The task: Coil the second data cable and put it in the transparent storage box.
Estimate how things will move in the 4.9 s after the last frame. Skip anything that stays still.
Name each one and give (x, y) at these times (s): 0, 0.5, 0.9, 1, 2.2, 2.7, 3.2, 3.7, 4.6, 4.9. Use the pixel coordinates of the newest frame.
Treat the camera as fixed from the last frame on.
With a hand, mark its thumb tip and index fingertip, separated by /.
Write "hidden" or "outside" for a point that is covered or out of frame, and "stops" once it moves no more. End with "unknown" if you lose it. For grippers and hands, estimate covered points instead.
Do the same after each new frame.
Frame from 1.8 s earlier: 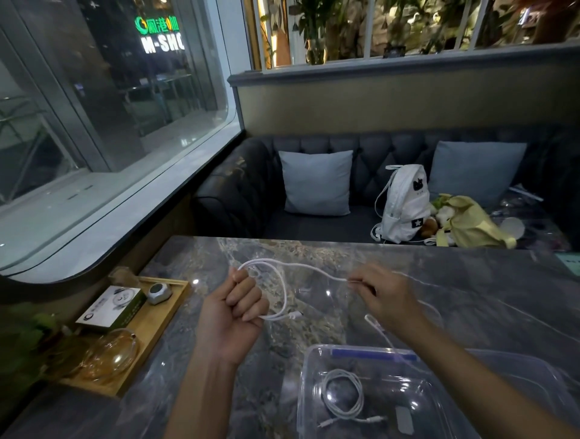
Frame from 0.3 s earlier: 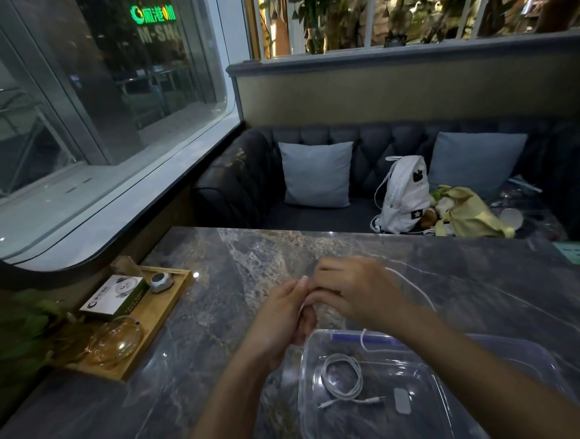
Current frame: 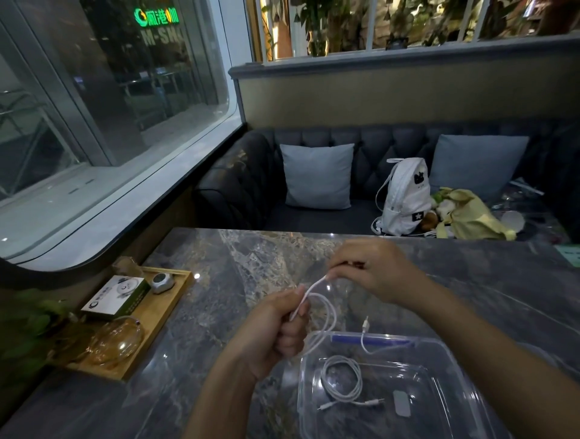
white USB data cable: (319, 312) (272, 281) (249, 279) (252, 284) (314, 332) (299, 334) (288, 326) (304, 310) (310, 315) (299, 323)
left hand: (305, 285)/(303, 310) (249, 260)/(245, 280) (212, 254)/(226, 270) (220, 255)/(235, 271) (302, 293)/(284, 332) (280, 290)/(288, 314) (269, 284)/(264, 308) (280, 279)/(280, 299) (294, 279)/(286, 298) (279, 286)/(273, 304)
right hand: (324, 274)/(326, 272) (341, 270)/(333, 263) (339, 317)/(326, 317) (330, 325)/(324, 331) (313, 300)/(303, 298) (295, 295)/(293, 316) (298, 306)/(294, 314) (317, 275)/(322, 291) (313, 316)/(312, 305) (341, 291)/(345, 300)

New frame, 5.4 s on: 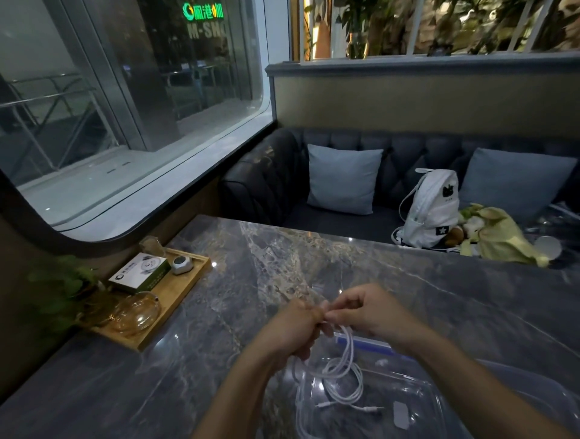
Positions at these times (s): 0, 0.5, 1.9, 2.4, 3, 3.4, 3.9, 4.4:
white USB data cable: (328, 346) (342, 330) (329, 317) (336, 306) (336, 305) (334, 312) (340, 298) (329, 313)
left hand: (328, 303)/(328, 328) (325, 297)/(326, 313) (315, 299)/(305, 294) (323, 307)/(310, 329) (294, 308)/(292, 314) (307, 292)/(328, 304) (320, 294)/(332, 312) (307, 291)/(324, 305)
right hand: (323, 315)/(326, 318) (339, 304)/(349, 322) (335, 300)/(332, 306) (355, 303)/(348, 295) (355, 308)/(352, 316) (351, 316)/(349, 325) (343, 303)/(357, 296) (338, 322)/(341, 323)

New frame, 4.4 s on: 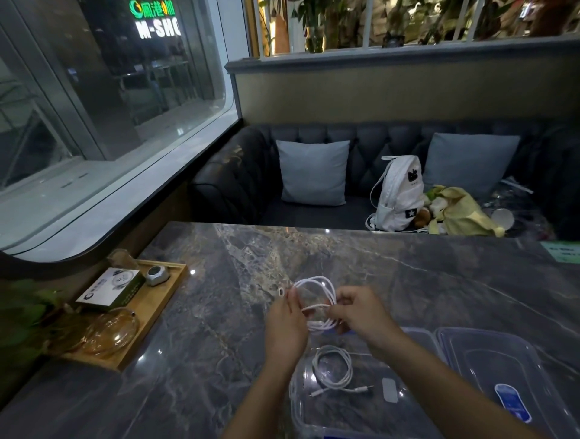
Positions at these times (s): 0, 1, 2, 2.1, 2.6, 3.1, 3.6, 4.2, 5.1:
white USB data cable: (314, 303) (290, 307) (275, 316) (276, 322) (273, 321) (265, 317) (265, 331) (251, 332) (252, 326)
left hand: (290, 284)/(308, 296) (265, 293)/(284, 310) (250, 294)/(272, 307) (257, 302)/(275, 315) (277, 312)/(270, 321) (260, 308)/(259, 317) (259, 314)/(258, 325) (247, 314)/(249, 322) (254, 331)/(261, 308)
right hand: (323, 311)/(325, 311) (311, 278)/(308, 292) (288, 305)/(283, 292) (281, 310)/(277, 296) (278, 312)/(273, 300) (277, 304)/(268, 299) (280, 323)/(280, 328) (259, 320)/(250, 305) (261, 290)/(264, 301)

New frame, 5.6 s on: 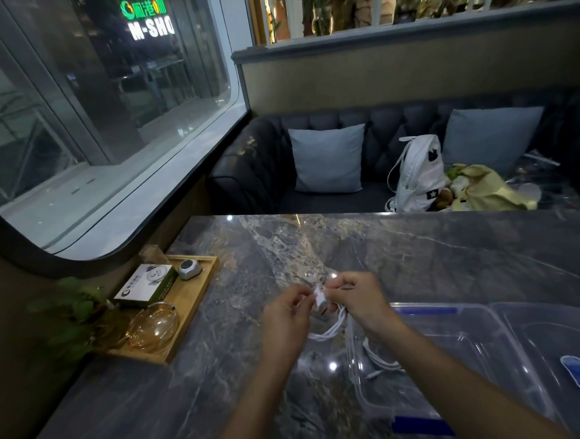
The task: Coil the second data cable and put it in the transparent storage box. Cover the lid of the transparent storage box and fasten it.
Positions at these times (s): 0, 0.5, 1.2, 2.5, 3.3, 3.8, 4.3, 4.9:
white USB data cable: (326, 314) (336, 322) (335, 321) (405, 333) (444, 325) (442, 332) (445, 350) (448, 353)
left hand: (309, 294)/(317, 297) (331, 308)/(335, 304) (318, 295)/(324, 299) (386, 328)/(402, 292) (401, 312)/(389, 301) (424, 329)/(424, 326) (433, 342)/(426, 342) (433, 327)/(427, 332)
right hand: (319, 292)/(324, 294) (326, 307)/(341, 305) (333, 290)/(339, 294) (412, 327)/(409, 324) (441, 319)/(430, 314) (448, 327)/(463, 335) (463, 340)/(456, 326) (459, 327)/(452, 319)

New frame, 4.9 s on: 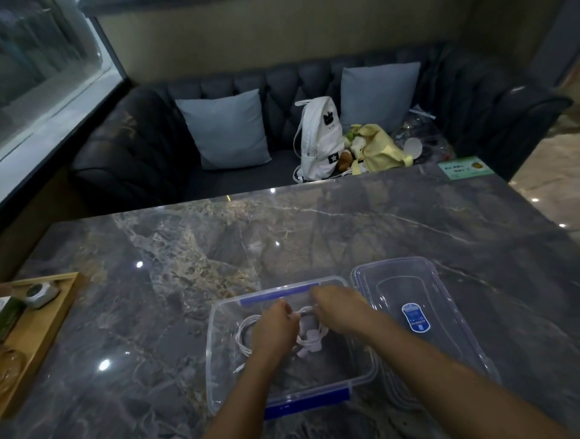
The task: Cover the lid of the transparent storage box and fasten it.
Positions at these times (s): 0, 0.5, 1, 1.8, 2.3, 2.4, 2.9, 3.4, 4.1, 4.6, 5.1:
transparent box lid with blue label: (417, 320) (417, 320) (420, 327) (387, 274) (276, 287) (274, 296) (289, 331) (286, 334) (287, 335) (293, 333) (294, 330)
left hand: (296, 307)/(293, 312) (409, 300)/(397, 291) (417, 332)/(378, 310) (367, 280)/(368, 275) (264, 311)/(276, 309) (213, 321)/(234, 320) (224, 368)/(223, 352) (221, 370)/(222, 367) (221, 376)/(225, 393) (220, 336)/(226, 352) (224, 305)/(220, 317)
right hand: (316, 303)/(315, 294) (416, 292)/(406, 282) (440, 334)/(439, 311) (416, 259)/(417, 241) (338, 266)/(349, 234) (336, 268)/(343, 238) (333, 294)/(330, 281) (327, 290)/(329, 277) (328, 293)/(333, 282) (327, 272)/(330, 277) (327, 273)/(326, 279)

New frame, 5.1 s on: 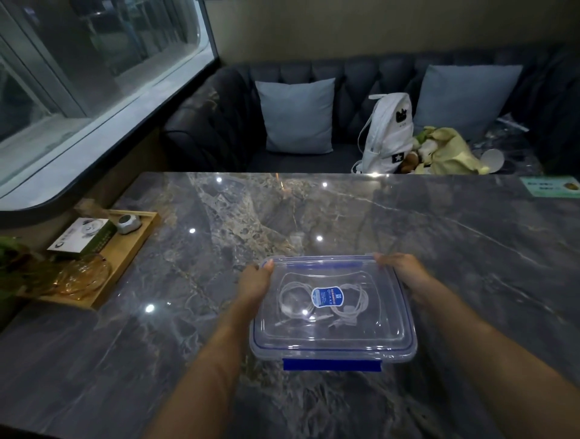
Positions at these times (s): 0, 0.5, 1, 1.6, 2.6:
left hand: (271, 263)/(265, 274) (350, 346)/(349, 325) (350, 381)/(351, 315) (351, 377)/(352, 335) (356, 356)/(348, 315)
right hand: (372, 258)/(371, 264) (349, 246)/(356, 254) (348, 268)/(352, 252) (349, 265)/(345, 253) (330, 261)/(330, 256)

